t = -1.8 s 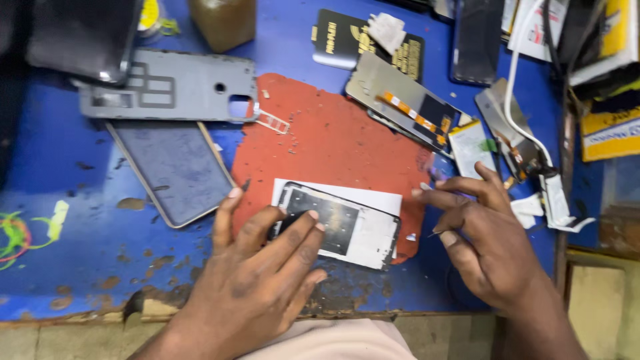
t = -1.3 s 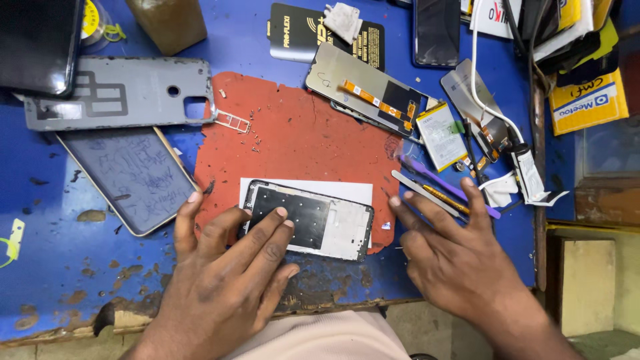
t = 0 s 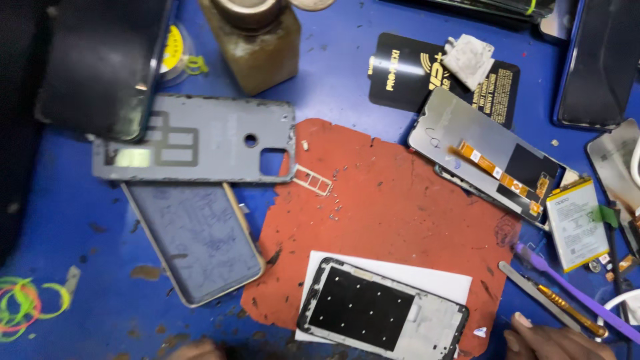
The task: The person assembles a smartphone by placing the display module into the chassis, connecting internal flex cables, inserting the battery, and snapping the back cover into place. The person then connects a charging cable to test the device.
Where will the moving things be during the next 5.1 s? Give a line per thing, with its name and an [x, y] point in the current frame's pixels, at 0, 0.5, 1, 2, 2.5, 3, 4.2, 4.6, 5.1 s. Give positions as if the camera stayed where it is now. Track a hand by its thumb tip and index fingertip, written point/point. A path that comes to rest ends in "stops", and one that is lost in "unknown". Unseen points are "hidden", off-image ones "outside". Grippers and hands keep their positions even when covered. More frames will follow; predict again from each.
display module with orange flex cable: [486, 156] [486, 156] [486, 156] [524, 179] [379, 274] [388, 298] outside [436, 355] [430, 357]
small metal blade: hidden [485, 311] [491, 327] stops
left hand: [229, 339]/[225, 330] [220, 328]/[221, 314] [239, 308]/[242, 296] [248, 313]/[249, 283] [379, 312]/[375, 276] [386, 316]/[391, 297] outside/[401, 341] [352, 326]/[380, 313] [357, 318]/[368, 314]
right hand: [511, 336]/[519, 318] [504, 317]/[515, 309] [532, 346]/[534, 334] [507, 245]/[617, 134] outside/[512, 306] [451, 329]/[419, 301] outside/[397, 302] [483, 335]/[412, 291] [478, 337]/[405, 297]

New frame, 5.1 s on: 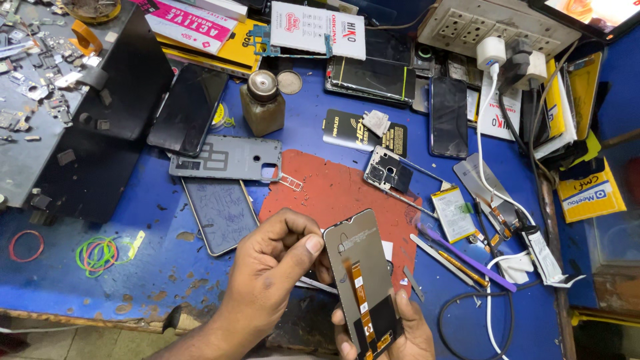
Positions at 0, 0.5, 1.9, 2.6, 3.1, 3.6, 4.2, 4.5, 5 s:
phone chassis with black and silver plate: [316, 284] [316, 284] [343, 257] [323, 239] [293, 231] [285, 232] [292, 237] [275, 230] [269, 232]
display module with orange flex cable: [364, 284] [367, 286] [425, 254] [427, 259] [394, 248] [364, 257] stops
left hand: [314, 243]/[321, 245] [322, 246]/[330, 248] [326, 271]/[307, 185] [284, 241]/[272, 166] [238, 249]/[221, 163] [228, 257]/[208, 163] [237, 267]/[214, 167] [222, 264]/[195, 166] [221, 258]/[190, 170]
right hand: [404, 288]/[356, 271] [399, 289]/[355, 277] [428, 316]/[437, 267] [448, 319]/[434, 258] [419, 280]/[397, 246] [385, 273]/[393, 259] [376, 280]/[373, 277] [435, 261]/[431, 251] [452, 270]/[446, 256]

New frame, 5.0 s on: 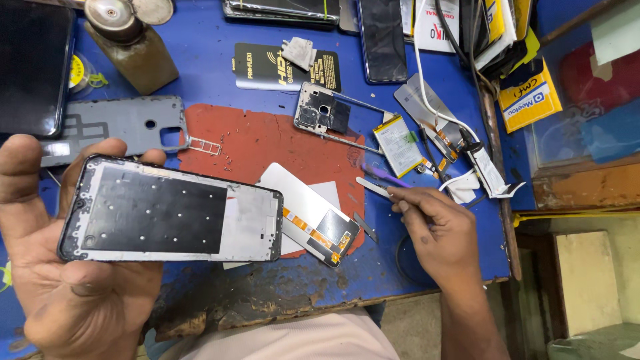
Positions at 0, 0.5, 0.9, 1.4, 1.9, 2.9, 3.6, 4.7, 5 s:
phone chassis with black and silver plate: [172, 211] [172, 212] [172, 213] [157, 212] [137, 213] [206, 205] [219, 204] [217, 204] [230, 200]
display module with orange flex cable: [309, 214] [309, 214] [309, 214] [309, 211] [300, 211] [384, 223] [299, 206] [288, 210] [273, 210]
left hand: [89, 266]/[26, 152] [90, 266]/[30, 153] [83, 268]/[30, 156] [63, 275]/[2, 158] [29, 279]/outside [131, 250]/[86, 135] [170, 234]/[133, 127] [161, 235]/[137, 127] [208, 234]/[174, 135]
right hand: [401, 202]/[394, 190] [406, 196]/[412, 191] [403, 203]/[424, 204] [323, 254]/[345, 201] [305, 255]/[323, 200] [428, 273]/[362, 205] [325, 264]/[321, 204] [315, 268]/[309, 207] [300, 271]/[294, 212]

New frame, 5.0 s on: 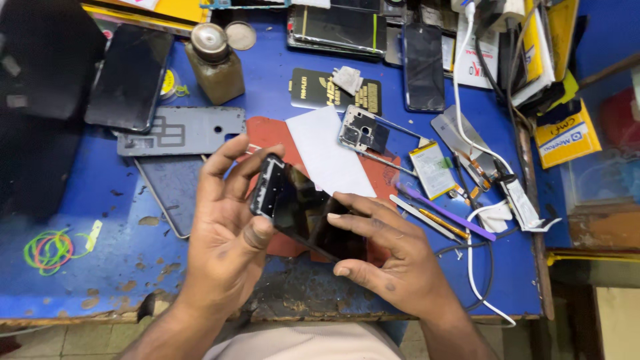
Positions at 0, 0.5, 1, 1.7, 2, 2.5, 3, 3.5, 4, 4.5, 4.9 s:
phone chassis with black and silver plate: [285, 198] [294, 210] [293, 208] [298, 219] [292, 215] [288, 214] [296, 228] [304, 229] [306, 238] [302, 239] [284, 231]
display module with orange flex cable: [318, 213] [313, 208] [306, 208] [298, 218] [292, 214] [288, 213] [296, 228] [304, 229] [306, 239] [302, 240] [284, 232]
left hand: [269, 222]/[244, 139] [273, 230]/[253, 141] [273, 231]/[253, 142] [242, 210]/[241, 145] [224, 194]/[231, 144] [227, 197]/[235, 138] [283, 202]/[287, 160] [291, 208]/[301, 168] [296, 219]/[300, 189] [290, 215]/[296, 187] [261, 202]/[258, 174]
right hand: [334, 275]/[334, 219] [327, 270]/[329, 215] [322, 269]/[324, 214] [313, 292]/[313, 218] [327, 268]/[320, 218] [346, 259]/[317, 233] [331, 273]/[317, 256] [359, 261]/[356, 222] [353, 260]/[353, 241] [349, 261]/[347, 242] [341, 259]/[343, 238]

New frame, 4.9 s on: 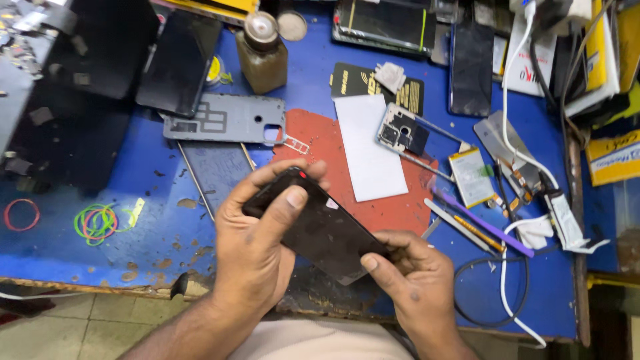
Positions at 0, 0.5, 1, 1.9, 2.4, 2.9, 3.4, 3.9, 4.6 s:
phone chassis with black and silver plate: [315, 226] [361, 231] [372, 231] [381, 230] [380, 224] [364, 265] [338, 207] [335, 210] [331, 214]
display module with orange flex cable: [315, 227] [361, 233] [372, 233] [380, 233] [379, 229] [364, 268] [340, 211] [336, 214] [331, 218]
small white cloth wad: [390, 77] [390, 77] [390, 77] [390, 77] [390, 77] [390, 77] [383, 80] [316, 180] [365, 201]
left hand: [298, 196]/[297, 167] [336, 238]/[342, 193] [367, 234]/[367, 220] [367, 222]/[374, 205] [370, 223]/[370, 209] [375, 287]/[392, 221] [349, 208]/[365, 187] [340, 215]/[344, 217] [363, 219]/[373, 198]
right hand: [368, 259]/[370, 239] [400, 255]/[399, 233] [407, 220]/[409, 200] [402, 227]/[406, 209] [391, 231]/[391, 216] [374, 273]/[380, 252] [384, 88]/[383, 71] [333, 211]/[334, 188] [374, 208]/[380, 188]

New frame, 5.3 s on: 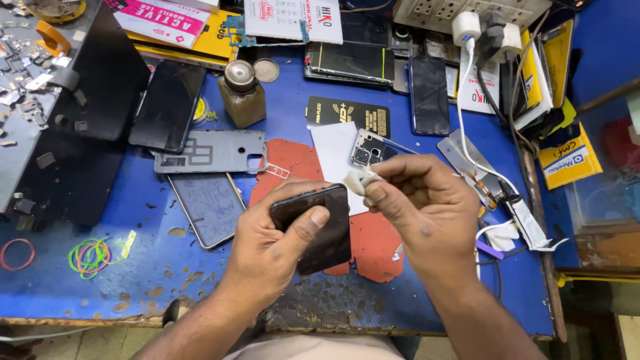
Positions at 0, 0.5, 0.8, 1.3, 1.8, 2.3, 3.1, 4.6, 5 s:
phone chassis with black and silver plate: [314, 228] [296, 225] [278, 215] [266, 195] [273, 202] [291, 219] [315, 241] [280, 247] [315, 261]
display module with orange flex cable: [314, 229] [298, 228] [280, 217] [266, 195] [273, 202] [291, 219] [315, 241] [280, 247] [315, 261]
small white cloth wad: [360, 181] [321, 210] [323, 231] [366, 221] [366, 221] [366, 221] [366, 221] [364, 229] [378, 213]
left hand: [322, 214]/[330, 197] [304, 217]/[307, 198] [279, 209]/[281, 185] [223, 168]/[237, 149] [229, 188]/[243, 165] [312, 261]/[350, 193] [322, 225]/[331, 206] [295, 234]/[292, 208] [329, 246]/[331, 224]
right hand: [374, 190]/[379, 174] [337, 214]/[341, 206] [339, 232]/[341, 230] [393, 216]/[393, 199] [334, 237]/[337, 215] [352, 273]/[337, 250] [373, 242]/[366, 228] [367, 238]/[366, 220] [378, 222]/[383, 209]

